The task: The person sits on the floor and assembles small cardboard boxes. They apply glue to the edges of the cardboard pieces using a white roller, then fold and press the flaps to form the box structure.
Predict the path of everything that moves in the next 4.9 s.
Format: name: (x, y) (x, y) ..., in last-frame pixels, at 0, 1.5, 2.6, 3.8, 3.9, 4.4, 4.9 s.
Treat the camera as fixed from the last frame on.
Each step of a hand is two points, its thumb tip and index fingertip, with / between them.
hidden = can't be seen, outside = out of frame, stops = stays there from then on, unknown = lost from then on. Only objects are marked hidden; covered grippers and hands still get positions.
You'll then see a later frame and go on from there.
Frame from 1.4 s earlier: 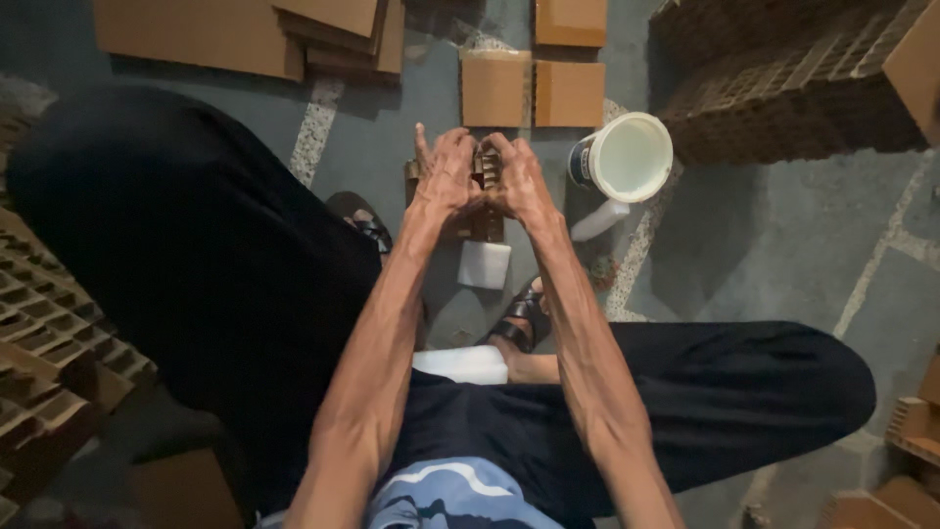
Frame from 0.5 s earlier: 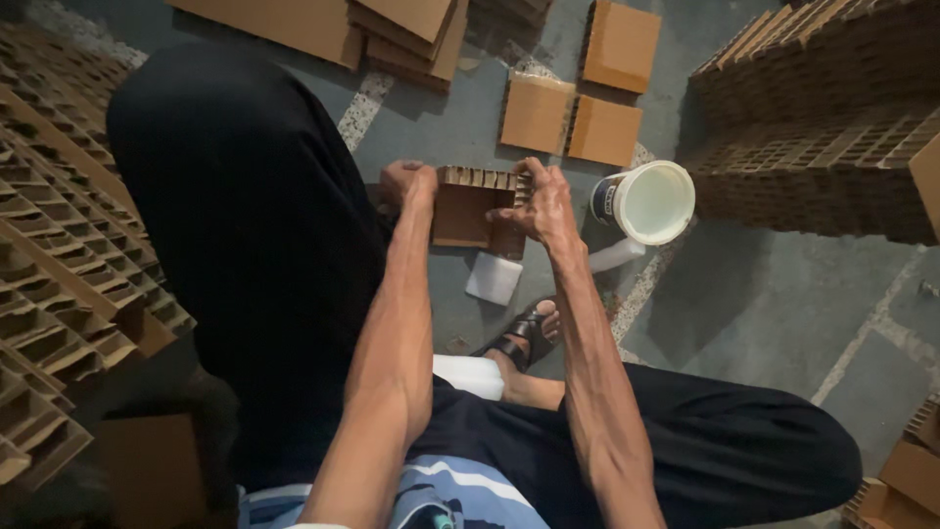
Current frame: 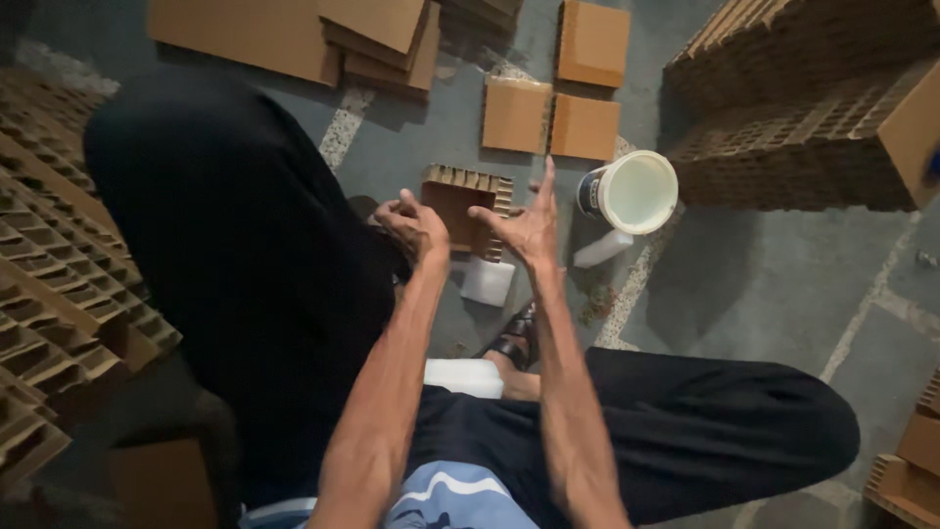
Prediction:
folded cardboard corner piece: (464, 210) (531, 231) (533, 301) (547, 278) (540, 268) (570, 295) (562, 304)
white foam pad: (488, 281) (628, 272) (639, 314) (650, 368) (679, 353) (694, 330) (666, 332)
left hand: (408, 192)/(400, 204) (479, 203)/(494, 207) (527, 272)/(503, 273) (530, 237)/(515, 238) (516, 236)/(507, 234) (562, 273)/(541, 267) (556, 281)/(529, 272)
right hand: (472, 217)/(551, 155) (610, 268)/(626, 264) (611, 302)/(612, 282) (646, 377)/(630, 344) (672, 365)/(665, 339) (667, 318)/(670, 294) (639, 318)/(633, 303)

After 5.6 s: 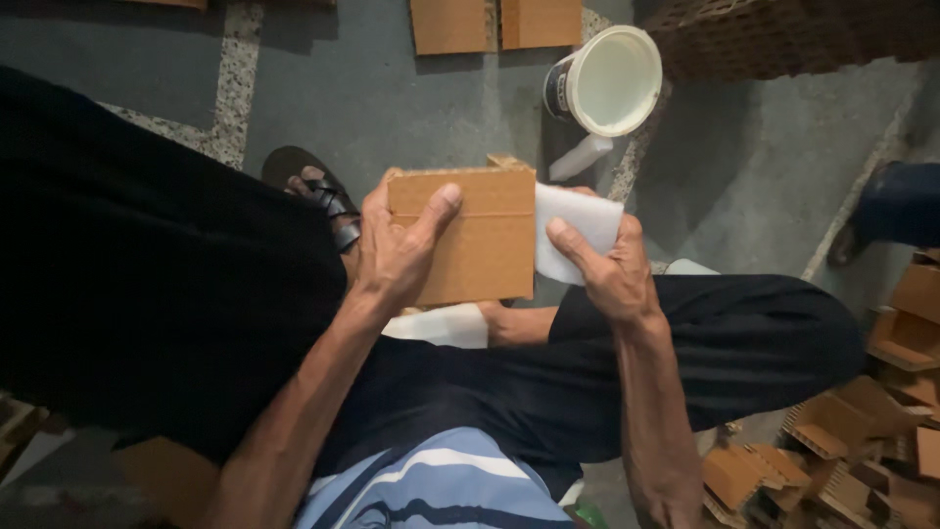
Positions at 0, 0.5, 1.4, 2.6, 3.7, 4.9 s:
folded cardboard corner piece: (470, 234) (488, 182) (497, 115) (490, 141) (499, 138) (492, 119)
white foam pad: (577, 231) (598, 176) (616, 157) (594, 158) (616, 121) (600, 168)
left hand: (455, 192)/(440, 195) (472, 139)/(453, 142) (480, 59)/(462, 63) (478, 98)/(452, 98) (490, 101)/(460, 99) (475, 81)/(453, 88)
right hand: (552, 222)/(542, 208) (572, 169)/(564, 158) (588, 158)/(584, 149) (573, 158)/(575, 154) (592, 121)/(589, 115) (580, 175)/(584, 166)

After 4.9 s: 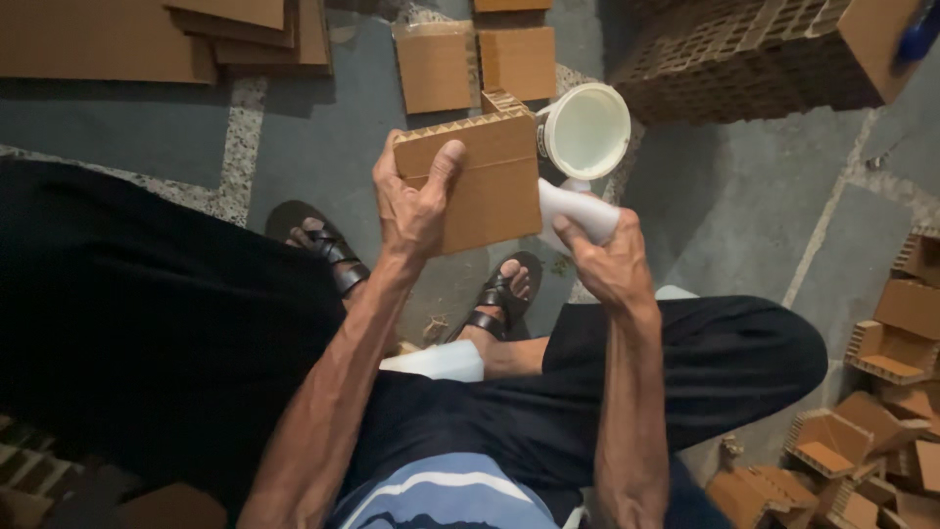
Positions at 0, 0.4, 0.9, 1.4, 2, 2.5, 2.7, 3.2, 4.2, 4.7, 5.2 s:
folded cardboard corner piece: (476, 179) (478, 188) (474, 185) (478, 190) (481, 201) (492, 209) (491, 208) (491, 195) (489, 174) (495, 181) (495, 179)
white foam pad: (577, 215) (579, 232) (584, 236) (603, 231) (582, 215) (593, 199) (606, 190) (628, 185) (611, 237) (609, 248) (604, 254)
left hand: (459, 149)/(441, 154) (458, 153)/(442, 157) (450, 152)/(438, 158) (453, 153)/(450, 156) (463, 169)/(452, 168) (476, 173)/(457, 179) (475, 171)/(459, 175) (472, 159)/(464, 160) (426, 140)/(442, 133) (435, 146)/(451, 144) (439, 145)/(456, 142)
right hand: (559, 222)/(563, 212) (564, 235)/(563, 219) (569, 237)/(569, 221) (584, 232)/(583, 216) (555, 210)/(554, 200) (570, 193)/(567, 185) (583, 186)/(580, 174) (608, 180)/(613, 174) (590, 236)/(600, 230) (567, 257)/(575, 251) (558, 255)/(571, 242)

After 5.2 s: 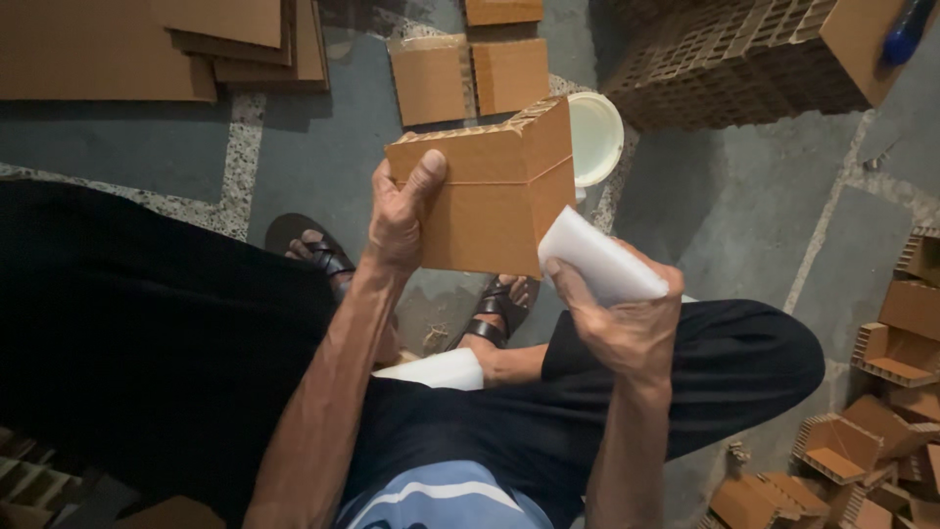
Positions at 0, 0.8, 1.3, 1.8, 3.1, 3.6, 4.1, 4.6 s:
folded cardboard corner piece: (488, 190) (483, 174) (463, 161) (481, 158) hidden hidden hidden hidden
white foam pad: (599, 260) (581, 343) (543, 300) (532, 246) (536, 219) stops
taped three-panel cardboard piece: (491, 65) (491, 65) (491, 65) (491, 65) (471, 51) (404, 134) (408, 164) (420, 186)
left hand: (431, 158)/(449, 153) (411, 144)/(437, 140) (397, 139)/(427, 135) (424, 158)/(440, 168) (434, 178)/(448, 179) (396, 185)/(368, 203) (417, 203)/(379, 211) (423, 217)/(385, 216)
right hand: (551, 263)/(564, 250) (564, 371)/(571, 269) (538, 323)/(546, 281) (463, 246)/(512, 197) (504, 103)/(490, 22) (382, 181)/(447, 99) (477, 133)/(498, 74) (466, 201)/(484, 174)

